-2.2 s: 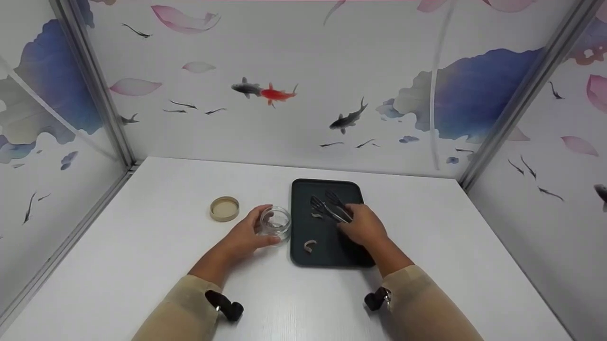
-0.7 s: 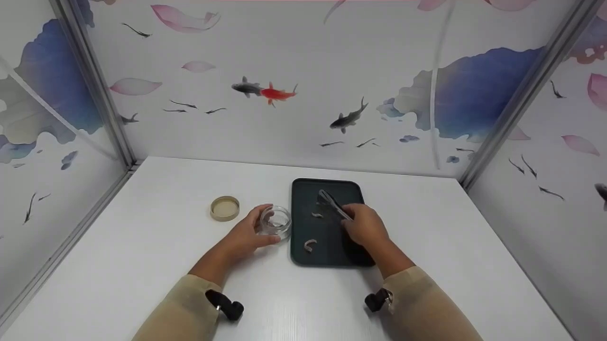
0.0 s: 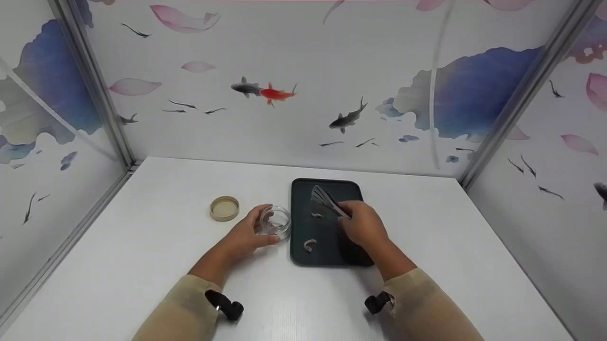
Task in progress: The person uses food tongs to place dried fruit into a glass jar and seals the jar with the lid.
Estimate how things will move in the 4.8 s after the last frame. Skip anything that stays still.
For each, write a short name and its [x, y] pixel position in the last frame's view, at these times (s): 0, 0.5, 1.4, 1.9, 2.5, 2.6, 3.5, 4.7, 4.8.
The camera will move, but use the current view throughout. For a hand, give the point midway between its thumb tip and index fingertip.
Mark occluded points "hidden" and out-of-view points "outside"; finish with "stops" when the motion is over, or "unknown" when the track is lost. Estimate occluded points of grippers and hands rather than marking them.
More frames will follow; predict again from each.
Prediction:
metal food tongs: [332, 205] [325, 204] [298, 214] [298, 214] [310, 212] [312, 212] [332, 212] [336, 221] [336, 221]
right hand: [343, 211] [335, 212] [309, 222] [310, 221] [321, 217] [325, 217] [345, 219] [346, 229] [345, 229]

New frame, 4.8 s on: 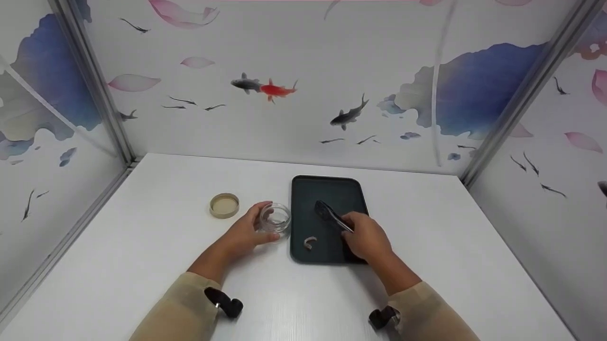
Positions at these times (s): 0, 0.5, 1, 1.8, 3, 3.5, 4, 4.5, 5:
metal food tongs: [337, 219] [334, 215] [329, 218] [310, 220] [297, 217] [303, 216] [316, 222] [327, 237] [333, 243]
right hand: [346, 226] [343, 223] [337, 225] [320, 229] [308, 224] [315, 223] [328, 230] [340, 242] [344, 249]

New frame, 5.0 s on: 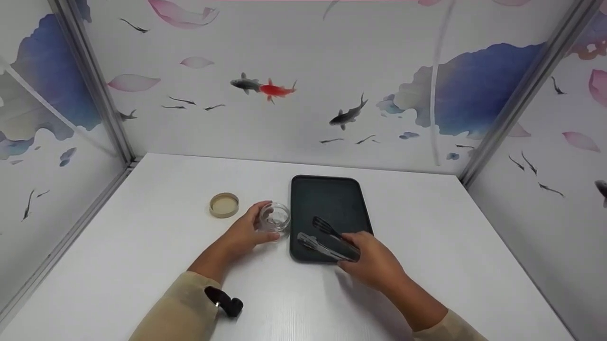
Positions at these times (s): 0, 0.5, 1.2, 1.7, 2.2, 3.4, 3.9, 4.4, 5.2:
metal food tongs: [332, 242] [332, 247] [334, 248] [336, 242] [341, 230] [309, 209] [301, 209] [298, 212] [298, 214]
curved dried fruit piece: [308, 242] [308, 242] [311, 241] [312, 236] [316, 221] hidden hidden hidden hidden
right hand: [343, 248] [343, 254] [346, 255] [347, 249] [350, 237] [320, 217] [312, 218] stops

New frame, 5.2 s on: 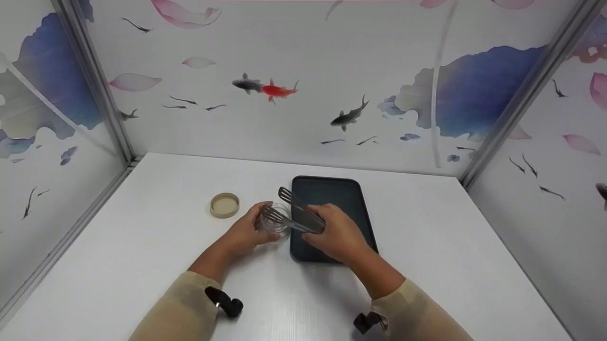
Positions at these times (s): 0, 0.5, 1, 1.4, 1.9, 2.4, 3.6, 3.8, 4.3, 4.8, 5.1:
metal food tongs: [299, 215] [331, 205] [359, 202] [382, 201] [402, 201] [409, 201] [411, 209] [411, 208] [413, 218] stops
right hand: [310, 222] [339, 212] [367, 210] [388, 207] [408, 208] [417, 210] [420, 214] [418, 210] [392, 200] [359, 198] [337, 200]

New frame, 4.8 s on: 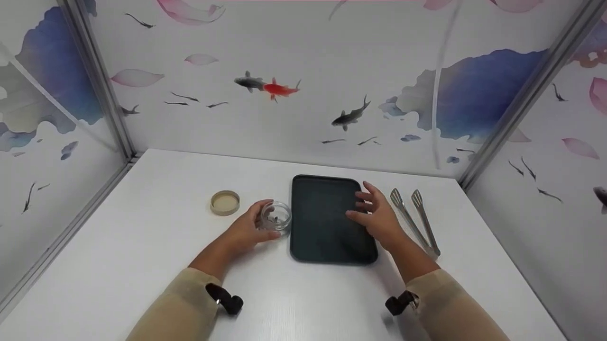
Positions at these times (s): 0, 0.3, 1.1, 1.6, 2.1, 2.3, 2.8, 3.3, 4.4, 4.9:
left hand: [282, 217] [282, 217] [280, 216] [279, 215] [279, 215] [279, 215] [271, 210] [244, 192] [231, 201] [232, 198]
right hand: [359, 198] [337, 199] [300, 203] [286, 213] [279, 216] stops

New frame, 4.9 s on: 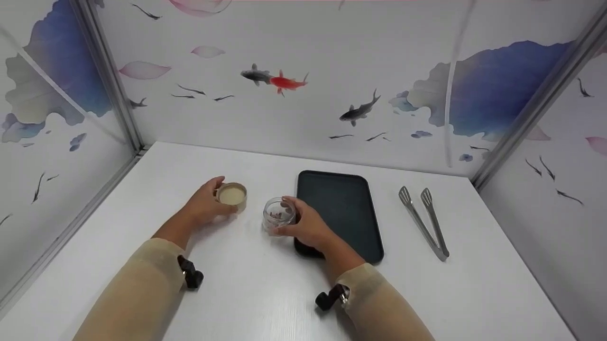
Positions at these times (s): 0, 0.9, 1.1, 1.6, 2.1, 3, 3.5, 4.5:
small glass jar: [279, 214] [285, 203] [286, 202] [286, 201] [287, 201] [286, 198] [288, 200] [288, 208]
round tan jar lid: [231, 196] [250, 195] [250, 194] [252, 191] [251, 189] [254, 183] [267, 193] [273, 198]
left hand: [237, 193] [258, 193] [257, 191] [256, 192] [256, 189] [262, 181] [278, 190] [286, 197]
right hand: [282, 214] [286, 201] [286, 200] [287, 199] [287, 198] [290, 196] [286, 199] [282, 205]

